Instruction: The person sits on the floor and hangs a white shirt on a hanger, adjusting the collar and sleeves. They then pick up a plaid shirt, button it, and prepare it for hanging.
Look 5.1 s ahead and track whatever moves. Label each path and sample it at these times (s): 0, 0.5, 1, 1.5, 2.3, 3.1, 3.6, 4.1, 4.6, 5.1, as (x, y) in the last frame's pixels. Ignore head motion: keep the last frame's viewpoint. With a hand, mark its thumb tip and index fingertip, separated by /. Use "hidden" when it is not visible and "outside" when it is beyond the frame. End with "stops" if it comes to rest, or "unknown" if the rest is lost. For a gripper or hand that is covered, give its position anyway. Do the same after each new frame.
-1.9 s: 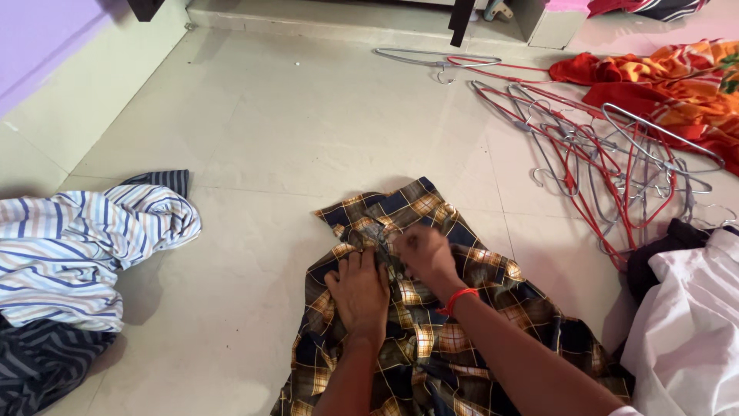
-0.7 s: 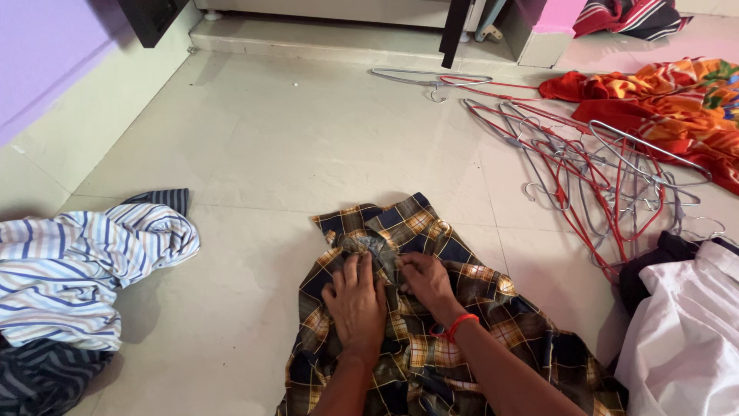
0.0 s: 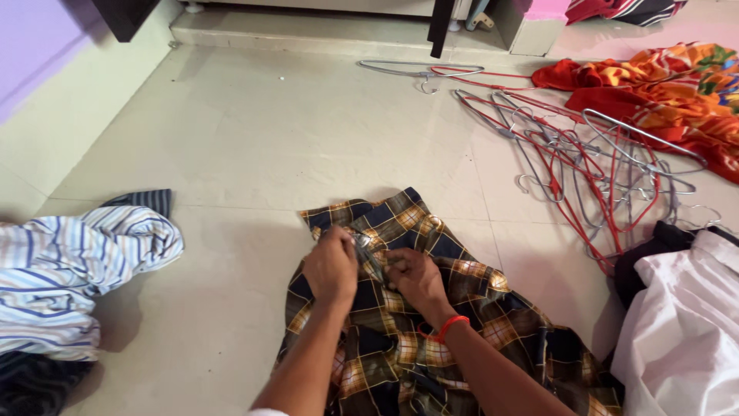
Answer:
black and yellow plaid shirt: (413, 326) (410, 329) (410, 331) (409, 343) (448, 326) (419, 332) (437, 363) (523, 394) (455, 333) (475, 364)
left hand: (349, 239)/(348, 243) (365, 278)/(350, 255) (354, 259)/(337, 253) (343, 269)/(332, 266) (310, 183)/(298, 179) (244, 113)/(240, 114) (221, 54)/(183, 17) (355, 53)/(229, 95) outside outside
right hand: (390, 271)/(388, 256) (378, 289)/(383, 245) (396, 266)/(406, 267) (444, 224)/(449, 249) (613, 99)/(592, 128) (689, 109)/(653, 93) outside outside outside outside

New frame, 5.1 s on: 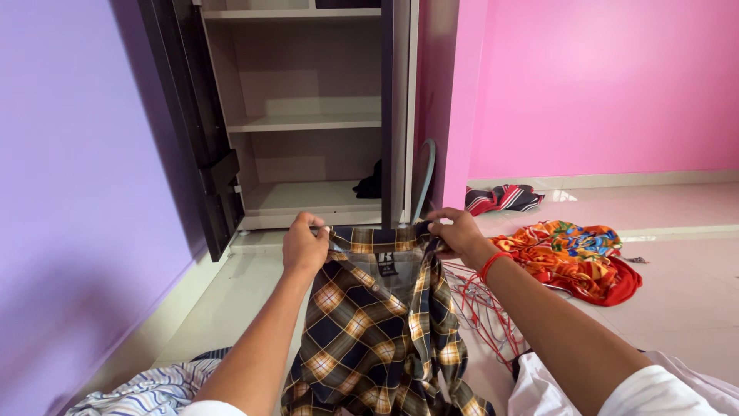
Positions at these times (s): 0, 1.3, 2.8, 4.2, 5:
black and yellow plaid shirt: (375, 337) (375, 330) (378, 389) (385, 384) (384, 373)
left hand: (326, 229)/(320, 226) (325, 227)/(332, 211) (355, 332)/(347, 315) (380, 366)/(363, 374) (353, 342)/(348, 347)
right hand: (431, 228)/(428, 223) (426, 227)/(422, 211) (394, 331)/(386, 319) (410, 323)/(419, 322) (413, 332)/(411, 332)

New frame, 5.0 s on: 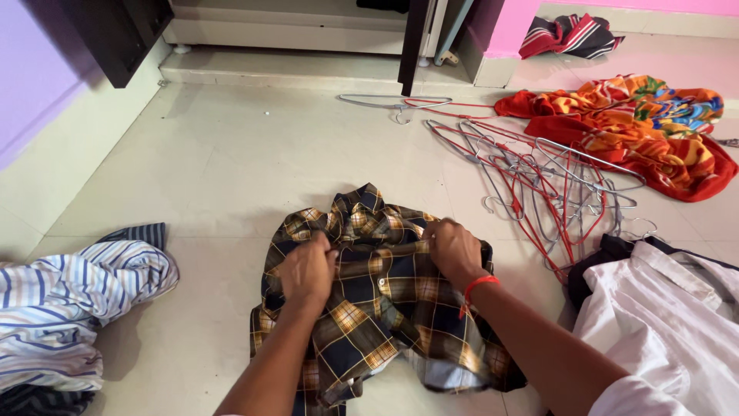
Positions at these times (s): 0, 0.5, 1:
left hand: (335, 248)/(327, 254) (355, 318)/(352, 313) (374, 351)/(365, 323)
right hand: (431, 239)/(427, 237) (413, 288)/(411, 287) (396, 313)/(410, 308)

